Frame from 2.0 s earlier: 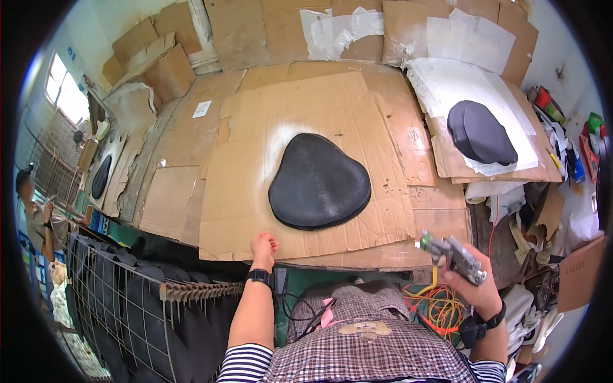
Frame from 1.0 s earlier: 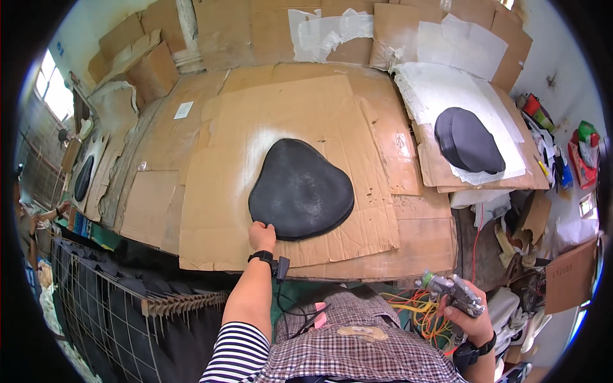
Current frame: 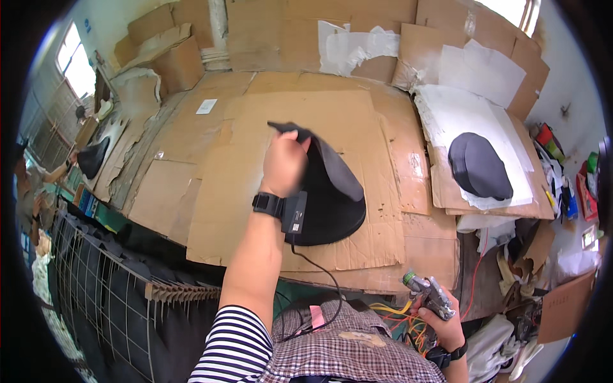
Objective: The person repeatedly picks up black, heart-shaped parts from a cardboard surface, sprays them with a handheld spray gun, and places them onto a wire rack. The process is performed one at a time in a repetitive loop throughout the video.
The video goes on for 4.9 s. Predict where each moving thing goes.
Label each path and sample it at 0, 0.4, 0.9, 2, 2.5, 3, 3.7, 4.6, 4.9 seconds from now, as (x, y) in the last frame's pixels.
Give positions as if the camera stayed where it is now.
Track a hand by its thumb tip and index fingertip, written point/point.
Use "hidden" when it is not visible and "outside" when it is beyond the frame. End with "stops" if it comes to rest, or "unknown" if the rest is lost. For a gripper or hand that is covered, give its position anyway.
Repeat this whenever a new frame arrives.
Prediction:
metal spray gun: (433, 295) (406, 283) (352, 275) (387, 280) (441, 300) (431, 313) (422, 323) (444, 314) (445, 313)
black heart-shaped pad: (326, 165) (230, 118) (96, 191) (84, 268) stops
left hand: (294, 134)/(289, 123) (175, 89)/(172, 89) (40, 186)/(40, 185) (77, 283)/(78, 277) (155, 236)/(147, 224) (192, 229)/(183, 218) (199, 233)/(191, 224) (238, 240)/(234, 233) (261, 236)/(259, 231)
right hand: (420, 311)/(424, 286) (398, 301)/(398, 277) (353, 294)/(341, 276) (378, 298)/(378, 275) (429, 314)/(433, 290) (416, 330)/(420, 302) (410, 341)/(415, 312) (427, 329)/(435, 302) (431, 328)/(436, 301)

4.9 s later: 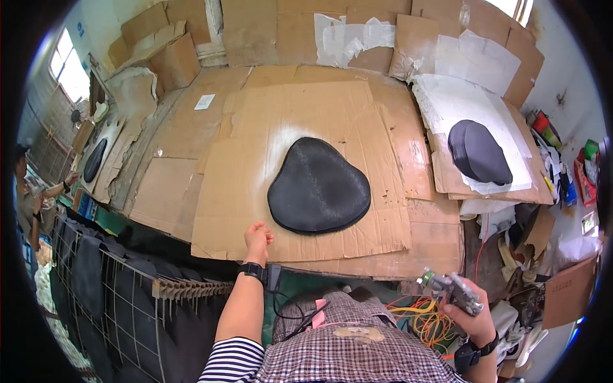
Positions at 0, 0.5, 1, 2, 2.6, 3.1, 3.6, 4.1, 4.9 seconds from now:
metal spray gun: (458, 291) (453, 291) (472, 291) (462, 273) (424, 259) (367, 251) (358, 250) (355, 257) (465, 260)
black heart-shaped pad: (318, 188) (318, 188) (318, 188) (327, 166) (251, 138) (91, 300) (134, 310) stops
left hand: (266, 228)/(263, 223) (276, 217)/(272, 212) (277, 215)/(275, 211) (307, 159)/(300, 148) (205, 120)/(192, 105) (112, 335)/(90, 330) (170, 357)/(163, 360) (196, 350)/(187, 349) (252, 235)/(258, 232)
right hand: (446, 306)/(448, 279) (442, 307)/(445, 278) (455, 309)/(460, 285) (450, 289)/(456, 263) (419, 276)/(414, 255) (375, 271)/(357, 254) (368, 270)/(348, 256) (361, 275)/(346, 259) (455, 275)/(455, 252)

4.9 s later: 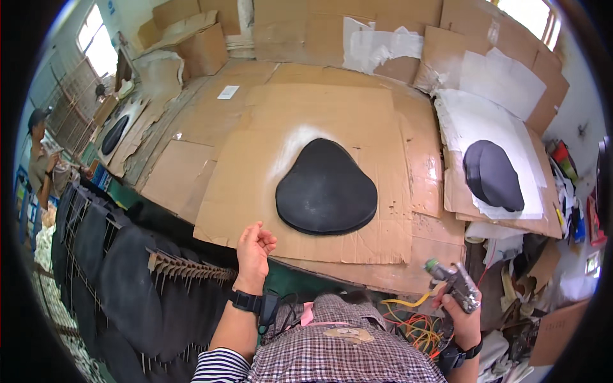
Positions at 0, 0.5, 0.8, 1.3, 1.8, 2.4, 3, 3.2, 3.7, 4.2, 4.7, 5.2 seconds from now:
metal spray gun: (458, 284) (420, 308) (441, 294) (408, 333) (441, 306) (448, 298) (452, 301) (464, 306) (468, 300) (475, 296) (461, 299) (466, 312)
black heart-shaped pad: (326, 189) (326, 189) (326, 189) (326, 189) (326, 189) (326, 189) (326, 189) (328, 190) (326, 190) (327, 186) (347, 109) (230, 177)
left hand: (253, 226)/(260, 224) (260, 234)/(259, 227) (254, 236)/(254, 230) (262, 237)/(262, 231) (251, 244)/(251, 239) (269, 229)/(269, 225) (284, 215)/(279, 209) (284, 216)/(282, 212) (287, 211)/(287, 213) (294, 205)/(294, 200) (302, 78)/(299, 75) (178, 150)/(180, 141)
right hand: (444, 297)/(449, 274) (405, 323)/(411, 297) (421, 305)/(431, 285) (392, 348)/(405, 317) (422, 315)/(430, 301) (428, 314)/(440, 283) (442, 313)/(447, 287) (452, 318)/(458, 293) (456, 315)/(461, 291) (465, 308)/(470, 286) (449, 315)/(455, 289) (453, 325)/(459, 301)

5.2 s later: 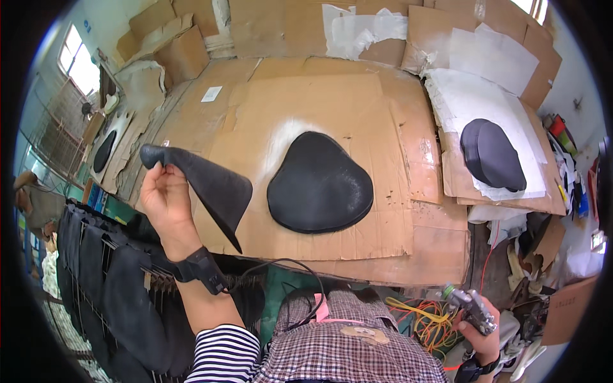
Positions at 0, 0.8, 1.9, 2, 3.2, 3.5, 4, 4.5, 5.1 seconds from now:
metal spray gun: (473, 308) (459, 325) (444, 313) (444, 317) (445, 317) (394, 281) (309, 274) (345, 264) (428, 285)
black heart-shaped pad: (211, 187) (210, 210) (220, 213) (220, 213) (214, 198) (127, 219) outside stops
black heart-shaped pad: (319, 185) (319, 185) (319, 185) (319, 185) (319, 185) (319, 185) (319, 185) (319, 185) (299, 191)
left hand: (155, 166)/(155, 156) (163, 198)/(160, 193) (175, 207)/(171, 198) (176, 208)/(172, 198) (154, 199)/(149, 190) (57, 260)/(53, 246) unknown
right hand: (460, 323)/(466, 296) (438, 338)/(455, 310) (423, 333)/(437, 304) (423, 333)/(437, 303) (430, 334)/(438, 310) (387, 304)/(385, 276) (320, 294)/(301, 278) (347, 284)/(337, 265) (418, 297)/(423, 280)

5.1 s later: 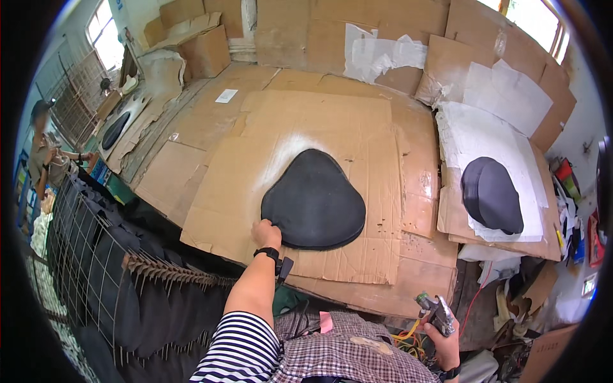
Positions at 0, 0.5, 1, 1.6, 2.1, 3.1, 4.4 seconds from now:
metal spray gun: (438, 313) (401, 285) (357, 283) (318, 280) (369, 296) (435, 354) (475, 331)
black heart-shaped pad: (313, 201) (271, 176) hidden hidden (60, 319) stops
left hand: (271, 227)/(269, 225) (237, 140)/(238, 136) (29, 182)/(32, 172) (65, 294)/(68, 292) (65, 236)/(67, 229) (219, 224)/(220, 214) (232, 245)/(233, 237)
right hand: (426, 325)/(433, 308) (391, 302)/(394, 281) (354, 303)/(342, 275) (318, 301)/(309, 280) (362, 315)/(356, 288) (418, 372)/(429, 338) (454, 345)/(467, 319)

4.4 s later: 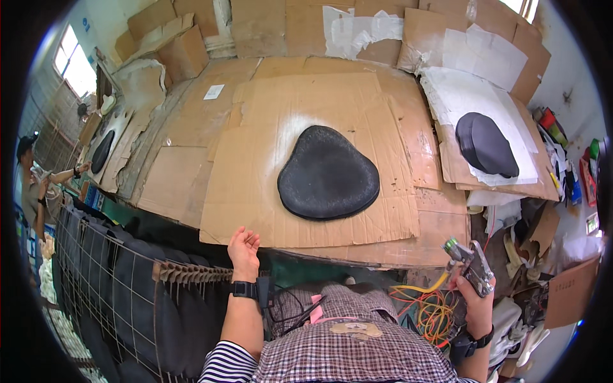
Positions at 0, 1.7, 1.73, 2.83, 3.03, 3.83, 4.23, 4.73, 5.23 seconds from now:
metal spray gun: (473, 264) (466, 293) (467, 292) (423, 251) (399, 242) (349, 237) (392, 240) (443, 268) (460, 283)
black heart-shaped pad: (328, 175) (329, 175) (329, 174) (255, 99) (180, 128) (87, 258) (86, 252) stops
left hand: (244, 233)/(243, 227) (291, 203)/(292, 202) (292, 202)/(292, 202) (225, 88)/(215, 81) (122, 117)/(118, 114) (96, 279)/(95, 290) (78, 243)/(77, 240) (203, 184)/(215, 177) (250, 208)/(250, 202)
right hand: (459, 278)/(464, 256) (453, 310)/(457, 280) (455, 307)/(461, 278) (419, 267)/(417, 243) (397, 257)/(393, 240) (352, 256)/(345, 243) (388, 258)/(384, 235) (432, 285)/(432, 260) (448, 301)/(451, 273)

